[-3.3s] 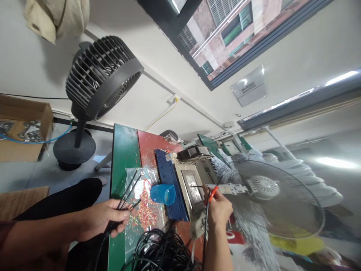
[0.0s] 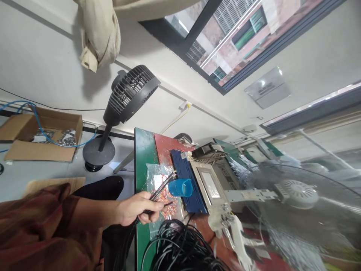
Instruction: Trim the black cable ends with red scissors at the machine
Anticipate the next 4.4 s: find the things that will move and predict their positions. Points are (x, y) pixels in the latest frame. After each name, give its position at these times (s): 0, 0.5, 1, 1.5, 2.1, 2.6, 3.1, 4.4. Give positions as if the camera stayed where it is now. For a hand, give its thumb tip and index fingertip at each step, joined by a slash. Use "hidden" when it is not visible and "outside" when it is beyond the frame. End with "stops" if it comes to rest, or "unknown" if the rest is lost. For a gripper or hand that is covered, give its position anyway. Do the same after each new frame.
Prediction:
red-handled scissors: hidden (186, 221) (183, 220) (183, 215) (171, 218) (171, 219) (183, 218) (177, 222)
bunch of black cables: (152, 199) (146, 208) (155, 202) (151, 189) (152, 185) (154, 185) (155, 193) (158, 199)
left hand: (165, 206)/(159, 212) (164, 209)/(161, 217) (175, 204)/(168, 213) (170, 194)/(164, 194) (166, 195)/(162, 195) (166, 195)/(164, 196) (171, 206)/(168, 201) (171, 209)/(162, 211)

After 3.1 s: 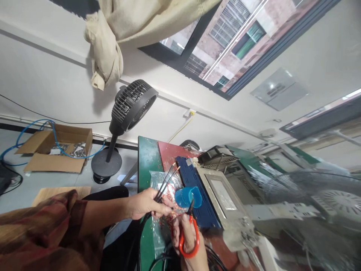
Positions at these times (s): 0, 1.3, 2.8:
red-handled scissors: (190, 230) (182, 233) (184, 230)
bunch of black cables: (157, 199) (159, 206) (157, 205)
left hand: (173, 212)/(171, 208) (173, 217)/(165, 220) (173, 209)/(166, 215)

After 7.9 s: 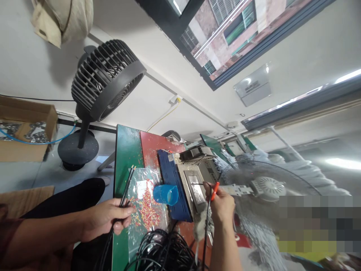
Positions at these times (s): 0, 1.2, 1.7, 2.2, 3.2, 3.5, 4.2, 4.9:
red-handled scissors: (215, 190) (217, 209) (187, 214) (196, 221) (187, 252) (184, 261) (156, 237) (160, 239)
bunch of black cables: (120, 209) (117, 210) (115, 217) (113, 222) (121, 219) (126, 221) (133, 204) (136, 204)
single black cable: (207, 218) (209, 234) (172, 232) (177, 240) hidden hidden hidden hidden
left hand: (135, 209)/(129, 214) (132, 211)/(128, 218) (130, 219)/(128, 226) (128, 227)/(129, 228) (142, 231)/(137, 226) (148, 231)/(138, 233) (152, 210)/(144, 210) (154, 213)/(149, 209)
right hand: (206, 181)/(206, 185) (206, 196)/(211, 212) (179, 204)/(178, 203) (183, 210)/(182, 206) unknown

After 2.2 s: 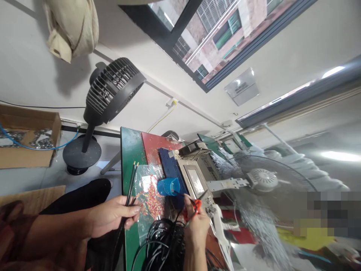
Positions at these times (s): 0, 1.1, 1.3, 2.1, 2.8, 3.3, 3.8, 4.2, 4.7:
red-handled scissors: (197, 206) (190, 230) (188, 236) (163, 221) (167, 222) (170, 220) (168, 222) (167, 224) (166, 227)
bunch of black cables: (126, 206) (133, 204) (138, 204) (142, 192) (145, 193) (145, 203) (145, 203) (146, 203) (146, 206)
left hand: (140, 209)/(141, 211) (152, 211)/(147, 209) (157, 210)/(148, 214) (159, 196)/(152, 197) (160, 199)/(155, 198) (163, 214)/(158, 212) (161, 212)/(156, 213) (162, 212)/(152, 215) (163, 217)/(155, 218)

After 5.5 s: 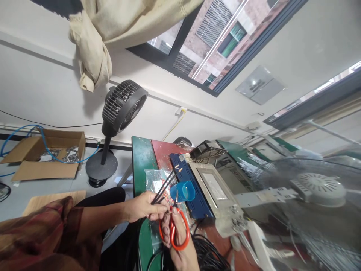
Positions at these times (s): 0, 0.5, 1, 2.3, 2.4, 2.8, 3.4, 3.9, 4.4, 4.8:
red-handled scissors: (175, 224) (175, 223) (177, 222) (159, 221) (163, 224) (211, 209) (202, 201) (224, 194) (246, 186) (233, 183)
bunch of black cables: (155, 201) (153, 201) (153, 200) (148, 203) (148, 203) (145, 197) (141, 195) (142, 193) (144, 196) (142, 198)
single black cable: hidden hidden hidden hidden (156, 218) (208, 230) (193, 224) (216, 221) (239, 219) (228, 214)
right hand: (172, 209)/(167, 225) (172, 208)/(166, 224) (171, 207)/(165, 223) (158, 223)/(155, 217) (162, 222)/(161, 216) (201, 195)/(201, 207) (194, 191)/(194, 195) unknown

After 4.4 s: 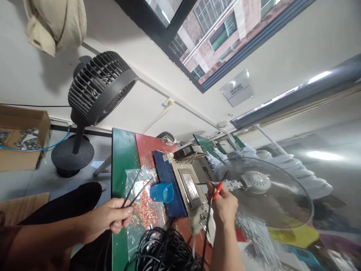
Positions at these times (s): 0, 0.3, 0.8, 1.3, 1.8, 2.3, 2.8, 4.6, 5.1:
red-handled scissors: (218, 190) (207, 185) (205, 185) (206, 185) (206, 185) (205, 184) (205, 184) (191, 208) (177, 214)
bunch of black cables: (122, 209) (121, 211) (121, 212) (121, 212) (121, 212) (121, 212) (121, 212) (119, 219) (121, 210)
single black cable: (208, 218) (199, 213) (198, 212) (198, 212) (198, 212) (197, 212) (197, 212) (173, 224) (165, 224)
left hand: (135, 209)/(132, 217) (131, 212)/(131, 219) (132, 212)/(131, 220) (131, 214)/(130, 223) (131, 213)/(130, 222) (132, 212)/(129, 222) (133, 212)/(127, 222) (130, 221)/(131, 228) (138, 217)/(131, 223)
right hand: (210, 181)/(208, 185) (199, 179)/(199, 181) (198, 179)/(198, 181) unknown

